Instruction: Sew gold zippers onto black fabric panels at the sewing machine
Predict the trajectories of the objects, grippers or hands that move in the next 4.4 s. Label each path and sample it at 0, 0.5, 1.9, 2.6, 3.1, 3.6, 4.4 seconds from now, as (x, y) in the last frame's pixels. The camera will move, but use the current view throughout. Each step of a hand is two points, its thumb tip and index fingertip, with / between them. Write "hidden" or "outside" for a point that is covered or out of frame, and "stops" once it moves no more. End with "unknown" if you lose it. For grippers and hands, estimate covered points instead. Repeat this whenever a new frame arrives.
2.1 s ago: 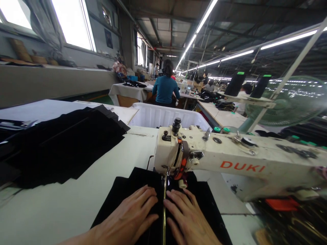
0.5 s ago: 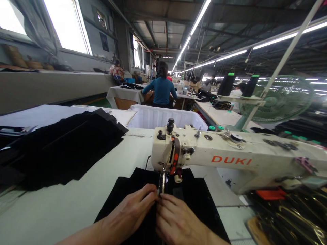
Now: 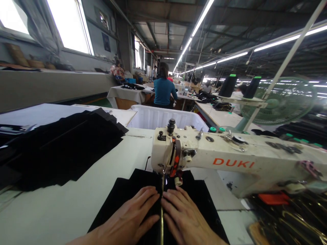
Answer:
black fabric panel with gold zipper: (161, 214) (160, 211) (160, 208) (161, 203) (160, 205) (158, 222) (160, 223)
left hand: (155, 216)/(160, 196) (153, 218)/(162, 195) (153, 225)/(164, 195) (154, 215)/(165, 186) (155, 226)/(163, 203) outside outside
right hand: (165, 214)/(158, 200) (165, 216)/(159, 199) (168, 211)/(160, 199) (168, 199)/(160, 187) (164, 214)/(160, 199) outside outside

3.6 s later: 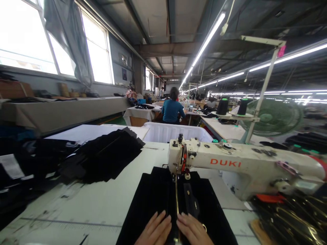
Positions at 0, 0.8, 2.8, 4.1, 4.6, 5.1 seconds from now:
black fabric panel with gold zipper: (175, 206) (176, 205) (176, 207) (177, 206) (178, 208) (179, 211)
left hand: (166, 239)/(173, 225) (157, 242)/(170, 222) outside/(170, 227) outside/(175, 226) (159, 238)/(171, 220) outside/(180, 231)
right hand: (182, 237)/(175, 225) (184, 238)/(173, 228) (184, 232)/(178, 233) (183, 238)/(176, 230) outside/(179, 233) unknown

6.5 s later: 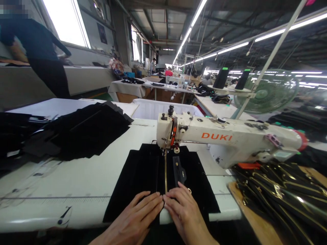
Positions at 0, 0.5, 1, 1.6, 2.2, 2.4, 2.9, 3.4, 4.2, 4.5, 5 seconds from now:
black fabric panel with gold zipper: (164, 180) (164, 173) (163, 167) (161, 154) (159, 152) (158, 152) (159, 152) (158, 153) (159, 150) stops

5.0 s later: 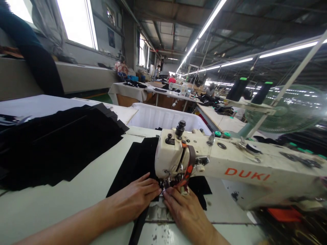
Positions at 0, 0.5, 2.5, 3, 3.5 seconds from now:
black fabric panel with gold zipper: (155, 177) (154, 175) (107, 239) outside outside
left hand: (155, 197)/(165, 195) (151, 195)/(164, 193) outside/(116, 214) outside outside

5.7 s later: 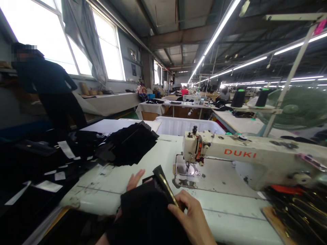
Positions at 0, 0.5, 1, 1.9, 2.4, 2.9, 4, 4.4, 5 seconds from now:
black fabric panel with gold zipper: (151, 212) (156, 223) (162, 228) (163, 239) (161, 236) (162, 235) (174, 241) outside outside
right hand: (168, 204)/(174, 213) (169, 219)/(169, 206) (173, 205)/(172, 216) (175, 211)/(171, 219) (174, 210)/(175, 209) (178, 208)/(177, 209) (186, 221)/(181, 226) (211, 234)/(197, 231) (214, 240)/(205, 229)

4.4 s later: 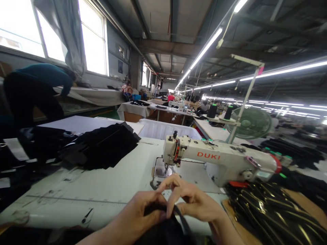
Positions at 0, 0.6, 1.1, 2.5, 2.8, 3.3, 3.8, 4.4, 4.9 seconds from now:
black fabric panel with gold zipper: (166, 230) (171, 243) outside (177, 236) (179, 227) (167, 225) (164, 231) hidden hidden
left hand: (170, 215)/(168, 217) (170, 223)/(168, 228) outside (174, 224)/(174, 230) (176, 213)/(174, 219) (166, 214)/(169, 211) (160, 222)/(162, 223) unknown
right hand: (177, 215)/(167, 217) (180, 223)/(174, 216) (166, 219)/(165, 226) (182, 203)/(186, 210) (186, 206)/(178, 211) unknown

